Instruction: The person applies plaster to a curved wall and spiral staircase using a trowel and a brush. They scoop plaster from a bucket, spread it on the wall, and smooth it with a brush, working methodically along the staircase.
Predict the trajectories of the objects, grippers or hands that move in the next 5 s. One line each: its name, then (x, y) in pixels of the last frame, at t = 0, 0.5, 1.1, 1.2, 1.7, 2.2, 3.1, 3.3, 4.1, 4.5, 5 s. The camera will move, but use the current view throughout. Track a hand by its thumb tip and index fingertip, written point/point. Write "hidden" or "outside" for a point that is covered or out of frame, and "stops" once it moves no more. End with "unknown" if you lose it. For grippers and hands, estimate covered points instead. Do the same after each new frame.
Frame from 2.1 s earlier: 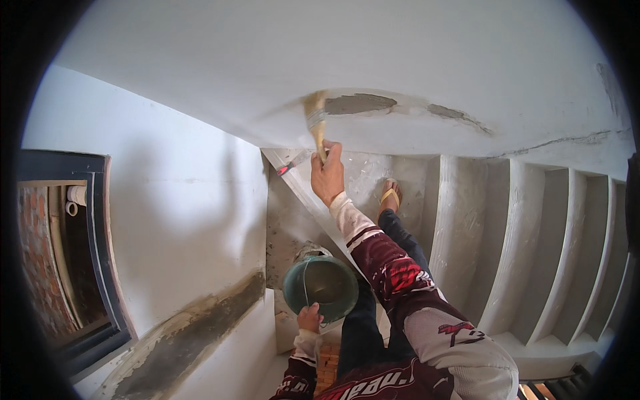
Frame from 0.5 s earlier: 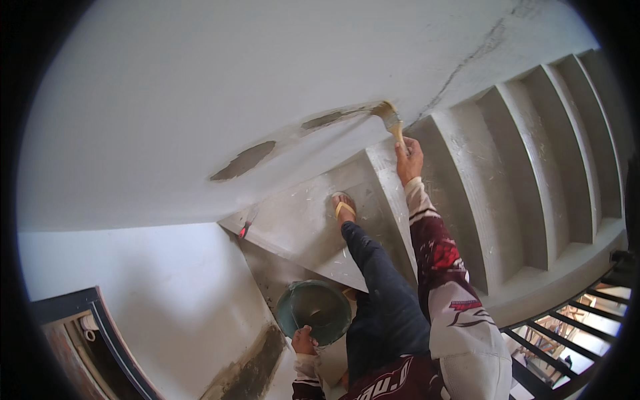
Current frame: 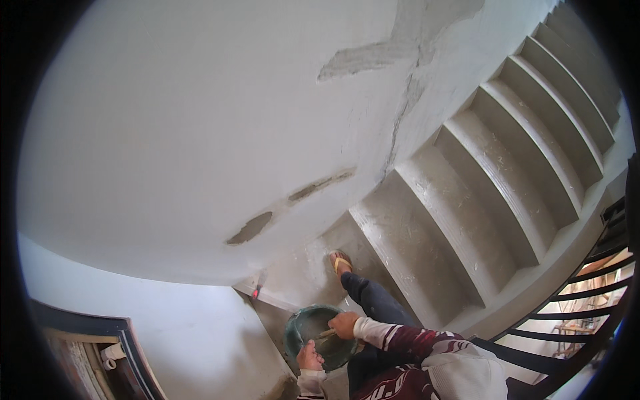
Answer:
wooden-handled paintbrush: (326, 334) (325, 321) (332, 272) (338, 266) (387, 208) (376, 101) (358, 96) (434, 64) (340, 231) (384, 214) (413, 195)
green plastic bucket: (319, 337) (323, 323) (331, 269) (330, 271) (371, 208) (348, 210) (264, 282) (280, 275) (351, 219) (383, 202) (387, 217)
left hand: (314, 338)/(316, 347) (307, 317)/(309, 327) (310, 267)/(308, 282) (305, 264)/(303, 279) (327, 195)/(326, 215) (297, 186)/(294, 207) (216, 263)/(220, 274) (224, 265)/(227, 280) (309, 193)/(302, 213) (347, 175)/(340, 193) (350, 182)/(342, 199)
right hand: (341, 328)/(339, 325) (330, 322)/(330, 313) (337, 286)/(339, 280) (340, 262)/(343, 256) (393, 195)/(393, 192) (413, 110)/(415, 110) (392, 111)/(398, 113) (453, 85)/(458, 90) (339, 229)/(339, 224) (383, 212)/(381, 205) (422, 188)/(424, 183)

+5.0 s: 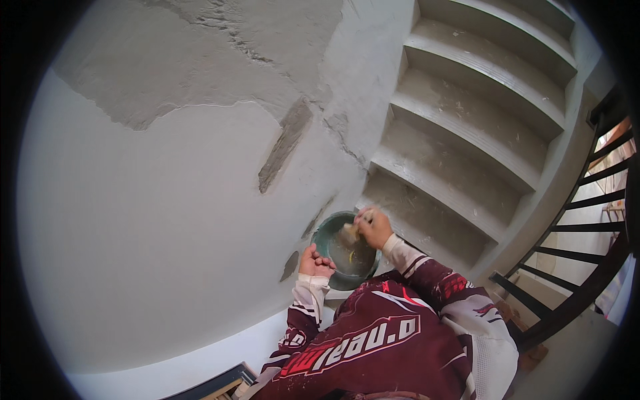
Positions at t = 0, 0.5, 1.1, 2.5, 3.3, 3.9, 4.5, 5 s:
wooden-handled paintbrush: (354, 229) (353, 241) (360, 153) (352, 109) (355, 145) (363, 159) (369, 236) (373, 237)
green plastic bucket: (345, 250) (341, 253) (344, 250) (330, 268) (346, 267) (354, 259) (361, 240) (366, 228)
left hand: (313, 243)/(313, 256) (308, 249)/(309, 262) (308, 255)/(309, 266) (310, 274)/(307, 283) (328, 276)/(326, 284) (338, 271)/(337, 278) (348, 252)/(347, 258) (349, 238)/(348, 246)
right hand: (359, 221)/(360, 214) (357, 228)/(358, 223) (374, 153)/(374, 151) (372, 121)/(374, 118) (369, 156)/(370, 154) (372, 164)/(371, 163) (370, 248)/(368, 243) (372, 245)/(373, 241)

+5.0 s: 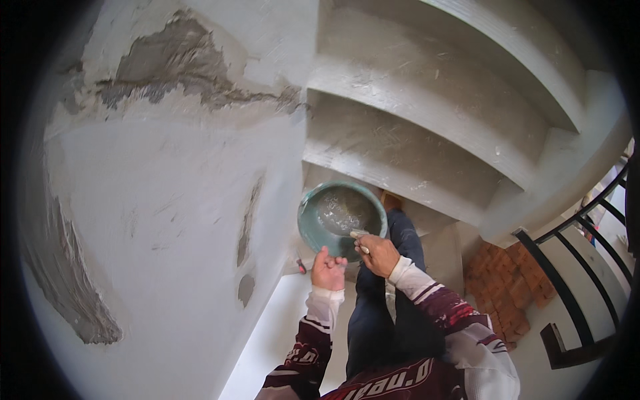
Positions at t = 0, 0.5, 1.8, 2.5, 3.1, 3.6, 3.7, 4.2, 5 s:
wooden-handled paintbrush: (358, 236) (368, 205) (309, 137) (330, 113) (292, 62) (319, 106) (330, 112) (295, 142) (329, 118)
green plastic bucket: (342, 221) (337, 228) (331, 250) (340, 249) (335, 253) (334, 256) (336, 258) (329, 260) (333, 251)
left hand: (320, 249)/(323, 262) (313, 256)/(318, 265) (312, 289)/(317, 299) (318, 281)/(321, 295) stops
right hand: (362, 250)/(361, 244) (387, 206)/(386, 203) (330, 139)/(330, 136) (342, 115)/(341, 114) (318, 57)/(316, 59) (344, 108)/(345, 105) (344, 111)/(344, 109) (311, 165)/(312, 156) (332, 123)/(332, 119)

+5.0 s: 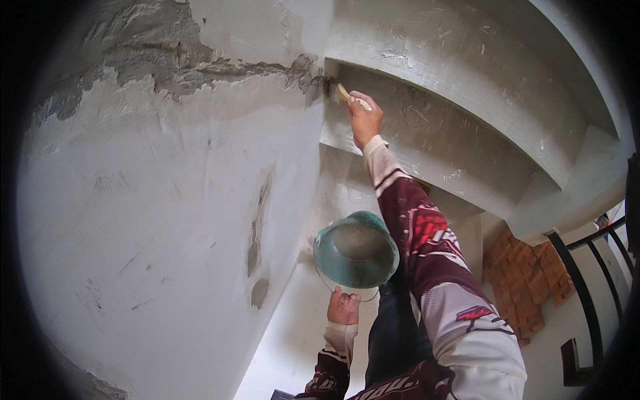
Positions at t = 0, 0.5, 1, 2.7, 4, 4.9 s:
wooden-handled paintbrush: (347, 96) (370, 241) (380, 246) (264, 71) (336, 345) hidden
green plastic bucket: (355, 251) (359, 243) (363, 230) (334, 315) outside outside
left hand: (335, 289)/(339, 302) (340, 277)/(344, 289) (338, 264)/(342, 280) (311, 332)/(316, 344) outside (254, 394)/(271, 395)
right hand: (351, 103)/(351, 97) (374, 256)/(372, 248) (382, 257)/(385, 246) (342, 17)/(342, 21) (340, 348)/(340, 340) unknown

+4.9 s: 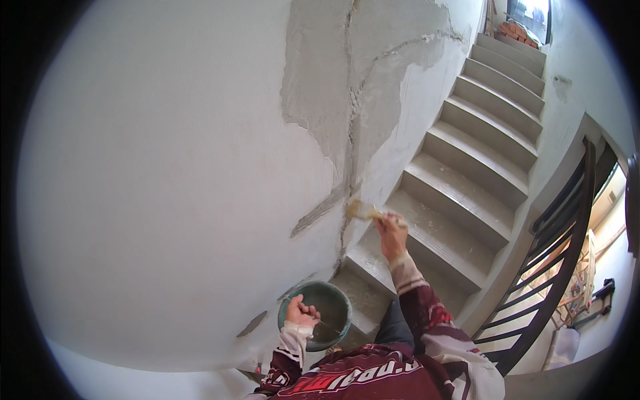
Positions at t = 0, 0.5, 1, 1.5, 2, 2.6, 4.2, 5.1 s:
wooden-handled paintbrush: (371, 213) (361, 34) (356, 217) (363, 145) (324, 289) (335, 304) (314, 124) (332, 187)
green plastic bucket: (315, 315) (296, 343) (278, 361) (285, 351) (304, 330) (320, 310) (284, 352) (299, 341)
left hand: (299, 296)/(298, 308) (272, 334)/(274, 344) (253, 355)/(257, 363) (260, 347)/(263, 355) (286, 316)/(285, 327) (309, 291)/(306, 302) (264, 345)/(267, 353) (280, 331)/(281, 340)
right hand: (385, 218)/(387, 214) (379, 39)/(381, 35) (365, 218)/(369, 216) (382, 159)/(383, 158) (327, 287)/(326, 285) (335, 301)/(337, 298) (338, 129)/(340, 125) (339, 198)/(342, 196)

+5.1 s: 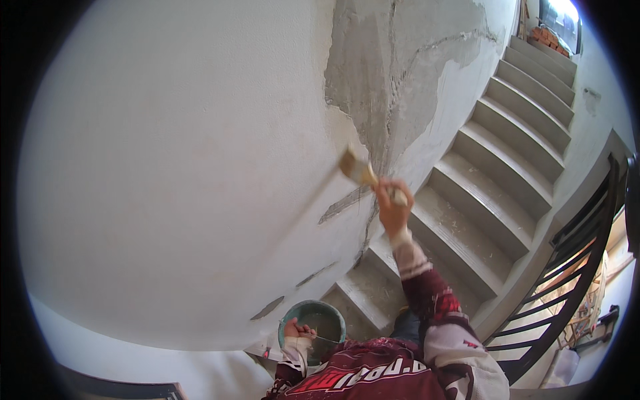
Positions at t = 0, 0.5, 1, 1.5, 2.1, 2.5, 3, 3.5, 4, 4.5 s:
wooden-handled paintbrush: (367, 176) (333, 315) (358, 309) (413, 148) (395, 204) (425, 131) (364, 281) (361, 300) (358, 305) (343, 236)
green plastic bucket: (312, 331) (319, 320) (338, 311) (337, 321) (324, 330) (330, 322) (346, 308) (349, 303) (334, 315) (320, 323)
left hand: (294, 320)/(294, 329) (301, 307)/(300, 319) (320, 294)/(317, 306) (315, 309)/(314, 320) (299, 323)/(300, 333) (306, 318)/(307, 328) (329, 298)/(325, 308) (334, 292)/(329, 302) (317, 302)/(314, 313) (295, 314)/(293, 325)
right hand: (373, 188)/(377, 186) (330, 315)/(331, 315) (358, 303)/(360, 301) (427, 144)/(428, 145) (404, 202)/(407, 203) (437, 145)/(438, 146) (370, 277)/(370, 276) (361, 299)/(363, 298) (360, 301)/(363, 299) (363, 234)/(365, 232)

